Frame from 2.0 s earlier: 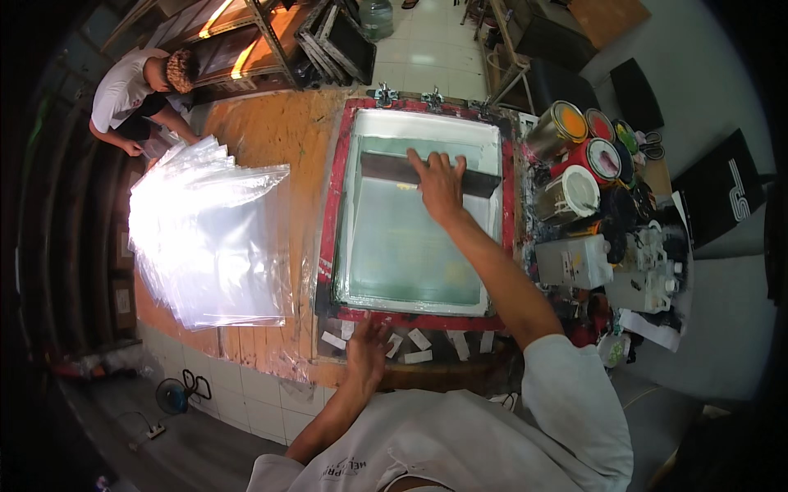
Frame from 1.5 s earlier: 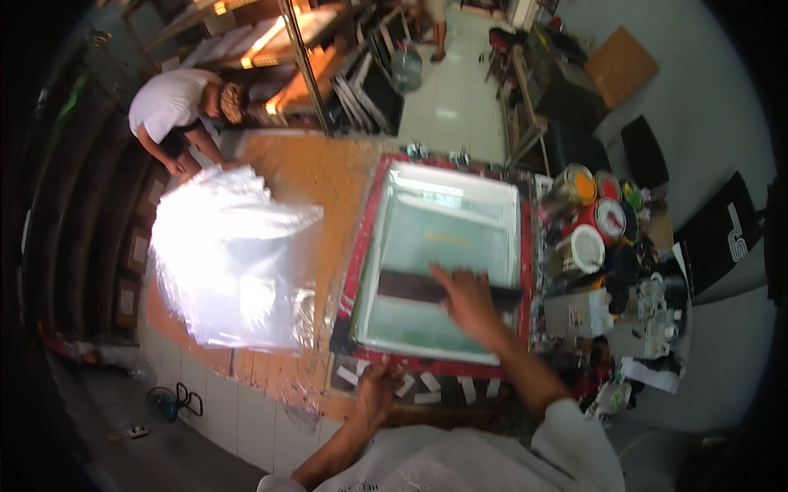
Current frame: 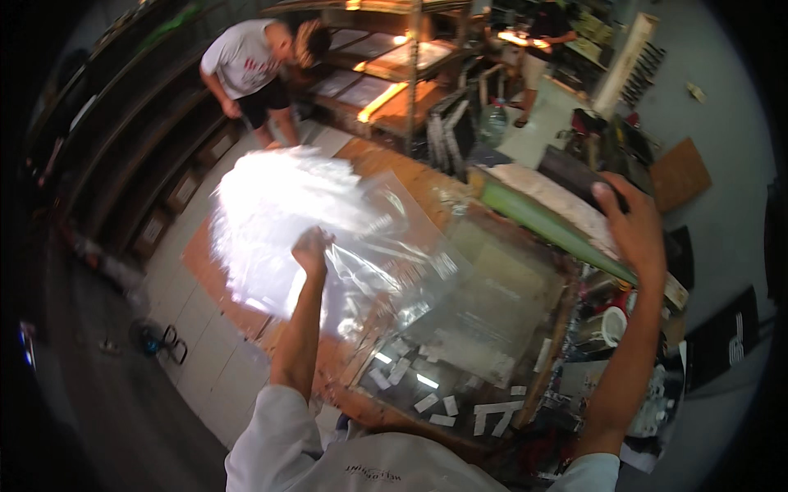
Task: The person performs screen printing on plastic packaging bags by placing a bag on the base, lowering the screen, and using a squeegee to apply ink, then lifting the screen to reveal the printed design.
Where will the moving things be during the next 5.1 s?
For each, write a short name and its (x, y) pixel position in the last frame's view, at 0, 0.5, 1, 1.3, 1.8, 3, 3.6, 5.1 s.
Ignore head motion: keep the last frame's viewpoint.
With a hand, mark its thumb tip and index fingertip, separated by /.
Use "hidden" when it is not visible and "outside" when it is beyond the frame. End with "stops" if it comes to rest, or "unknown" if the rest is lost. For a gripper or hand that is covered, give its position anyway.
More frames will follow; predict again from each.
dark squeegee: (584, 181) (587, 173) (614, 186) hidden hidden (586, 281) (524, 249) (514, 262)
red-framed printing screen: (569, 221) (557, 223) (559, 219) (604, 240) (596, 251) (566, 304) (494, 305) (492, 306)
clear plastic bag: hidden (342, 273) (450, 294) (487, 309) (489, 308) (479, 332) hidden hidden
left hand: (317, 227)/(320, 229) (330, 316)/(319, 300) (468, 315)/(466, 292) (490, 333)/(494, 310) (472, 371)/(475, 347) (477, 365)/(478, 338) (418, 378)/(421, 383) (421, 375)/(423, 378)
right hand: (598, 188)/(604, 179) (606, 181)/(614, 175) (594, 178)/(601, 184) (616, 176)/(616, 207) (615, 184)/(613, 208) (560, 262)/(576, 243) (523, 253)/(518, 229) (511, 260)/(508, 238)

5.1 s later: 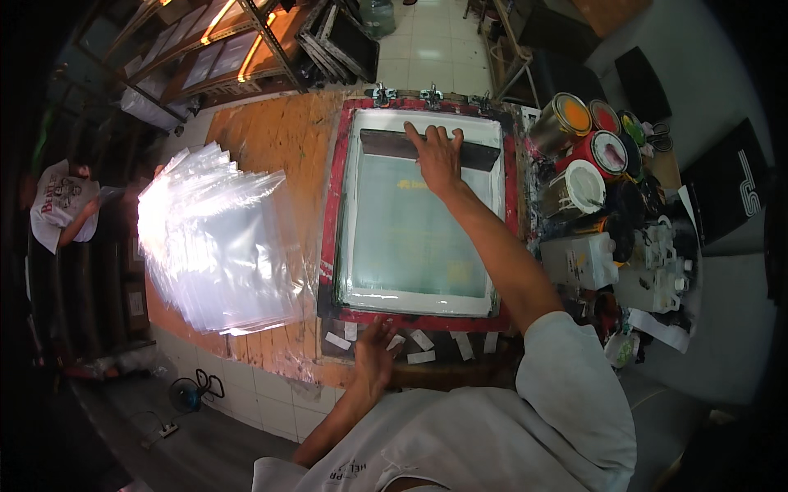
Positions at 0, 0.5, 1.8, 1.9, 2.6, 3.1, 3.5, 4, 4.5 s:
dark squeegee: (430, 149) (427, 283) outside outside (390, 8) hidden hidden hidden (442, 266)
red-framed printing screen: (421, 212) (418, 215) (393, 58) (390, 59) (395, 82) (487, 87) (471, 103) (450, 121) (435, 219)
clear plastic bag: hidden hidden (377, 205) (361, 201) hidden hidden hidden hidden hidden
clear plastic bag: hidden hidden hidden hidden (329, 231) (424, 209) (421, 211) (417, 216) hidden
left hand: (377, 319)/(383, 319) (373, 322)/(381, 322) (284, 171)/(285, 168) (267, 182)/(268, 180) (385, 235)/(374, 212) (458, 247)/(450, 218) (436, 288)/(430, 262) (434, 293)/(430, 267) (374, 324)/(371, 292)
right hand: (426, 148)/(409, 127) (422, 291)/(401, 258) outside outside outside outside/(468, 28) outside/(455, 26) (392, 16)/(446, 75) (396, 266)/(405, 225)

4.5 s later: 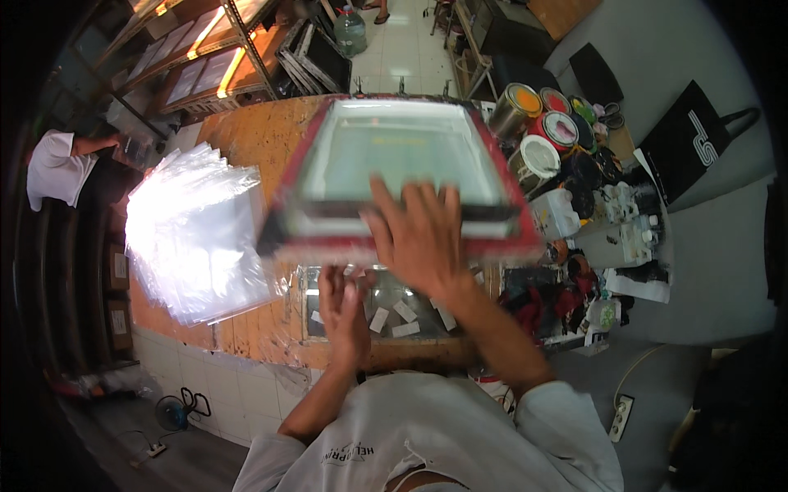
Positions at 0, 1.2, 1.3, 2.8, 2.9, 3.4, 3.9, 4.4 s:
dark squeegee: (412, 213) (399, 142) (398, 170) hidden hidden outside hidden hidden
red-framed printing screen: (404, 172) (395, 194) (397, 197) hidden hidden (389, 66) (390, 67) (424, 72)
clear plastic bag: hidden hidden hidden (376, 197) (346, 191) hidden hidden hidden
clear plastic bag: hidden hidden hidden hidden hidden (230, 259) (385, 195) (396, 196)
left hand: (356, 281)/(352, 256) (353, 294)/(359, 301) (353, 295)/(358, 303) (299, 153)/(295, 149) (252, 181)/(250, 180) (230, 251)/(215, 243) (419, 223)/(415, 197) (413, 263)/(404, 237)
right hand: (373, 216)/(379, 179) (392, 155)/(379, 128) (392, 182)/(379, 151) unknown

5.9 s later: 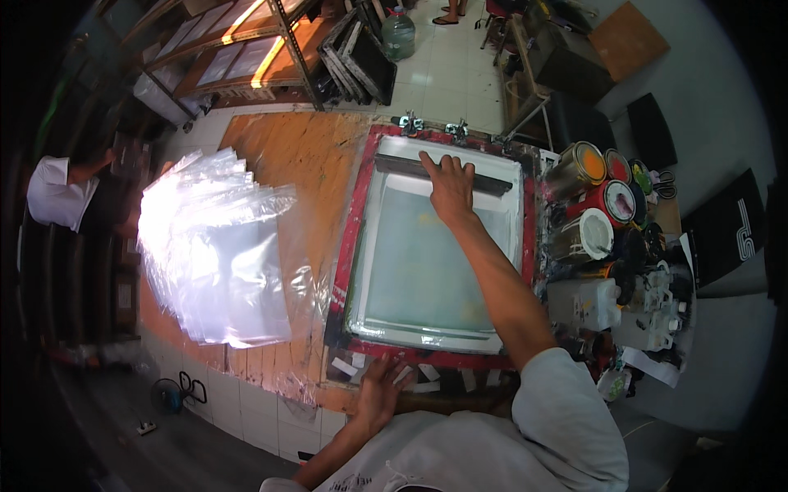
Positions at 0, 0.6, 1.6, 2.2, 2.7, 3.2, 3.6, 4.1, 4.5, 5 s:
dark squeegee: (443, 175) (435, 322) (440, 242) (433, 207) (442, 129) (448, 62) (450, 20) hidden hidden hidden
red-framed printing screen: (436, 244) (438, 251) (433, 250) (416, 255) (453, 190) (481, 138) (450, 119) (491, 169) (537, 183) (501, 178)
clear plastic bag: hidden hidden hidden (423, 323) (430, 259) (323, 233) hidden hidden hidden hidden
clear plastic bag: hidden hidden hidden hidden hidden hidden (258, 283) (420, 247) (438, 245) (433, 248)
left hand: (384, 357)/(392, 355) (385, 345)/(394, 336) (386, 351)/(392, 348) (382, 277)/(405, 261) (394, 178)/(389, 171) (236, 228)/(238, 225) (272, 278)/(259, 265) (455, 285)/(461, 258) (445, 305)/(438, 278) (440, 324)/(439, 299)
right hand: (444, 183)/(424, 157) (433, 326)/(415, 299) (436, 252)/(423, 217) (441, 239)/(467, 179) unknown

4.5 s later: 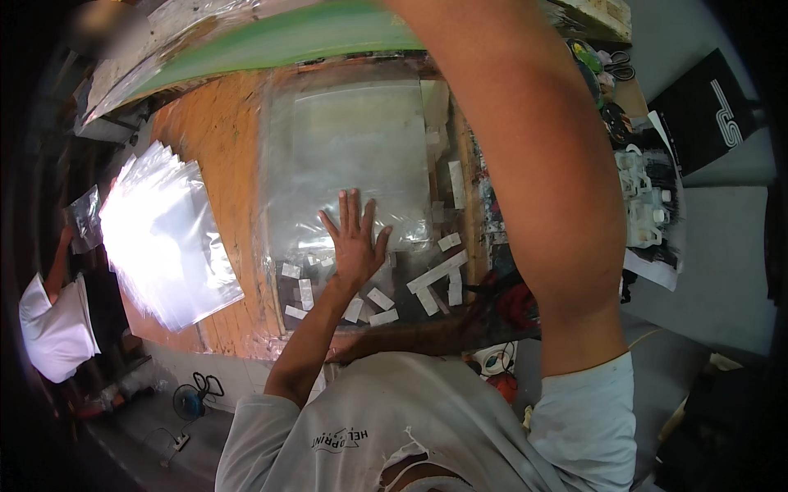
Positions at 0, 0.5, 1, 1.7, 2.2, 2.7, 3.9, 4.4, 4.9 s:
dark squeegee: hidden hidden (338, 143) (367, 245) (361, 112) (371, 229) outside outside outside
red-framed printing screen: (320, 34) (308, 54) (322, 164) (358, 173) (355, 165) (345, 166) (261, 16) (289, 47) (291, 49)
clear plastic bag: (362, 166) (358, 170) (334, 232) hidden hidden hidden (326, 167) (161, 258) hidden
left hand: (385, 227)/(371, 200) (387, 248)/(378, 222) (334, 277)/(317, 240) (324, 277)/(340, 273) (326, 286)/(338, 281) (324, 289)/(327, 289) (235, 151)/(242, 149) (156, 281)/(148, 293) (205, 281)/(184, 288)
right hand: outside outside (266, 159)/(283, 107) (367, 244)/(336, 221) (358, 114)/(334, 90) (370, 239)/(338, 202) outside outside outside

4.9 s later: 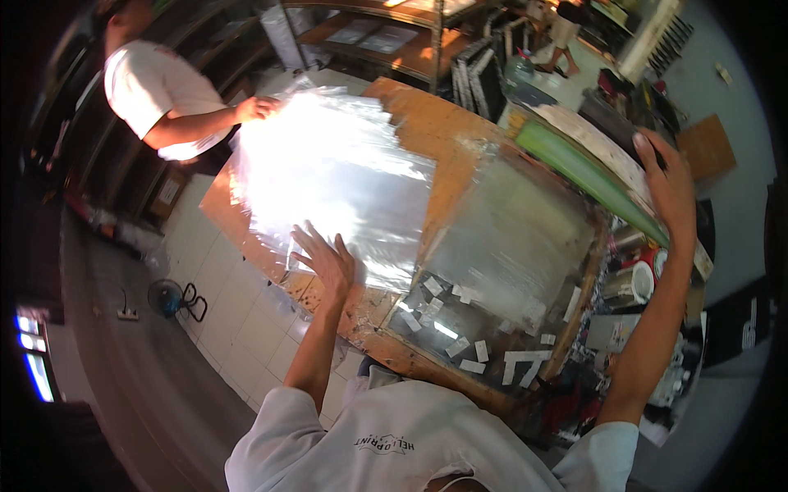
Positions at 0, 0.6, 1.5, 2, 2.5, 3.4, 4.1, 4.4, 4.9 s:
dark squeegee: (618, 129) hidden hidden hidden hidden hidden (556, 198) (542, 216) (502, 310)
red-framed printing screen: (597, 170) (632, 179) (626, 189) (619, 197) (616, 192) (618, 187) (528, 249) stops
clear plastic bag: (363, 221) (566, 241) (578, 266) (580, 274) (589, 271) (592, 265) hidden hidden hidden
clear plastic bag: hidden (553, 223) (400, 221) (386, 220) stops
left hand: (339, 235)/(311, 222) (529, 278)/(537, 255) (378, 244)/(372, 219) (504, 309)/(506, 276) (505, 314)/(506, 282) (508, 314)/(508, 282) (451, 319)/(453, 324) (452, 324)/(457, 326) (452, 314)/(455, 313)
right hand: (637, 136)/(641, 133) (644, 130)/(639, 151) (650, 129)/(648, 149) (650, 145)/(641, 154) (647, 135)/(640, 142) (634, 130)/(627, 150) (552, 206)/(549, 186) (539, 223)/(535, 194) (496, 313)/(497, 281)

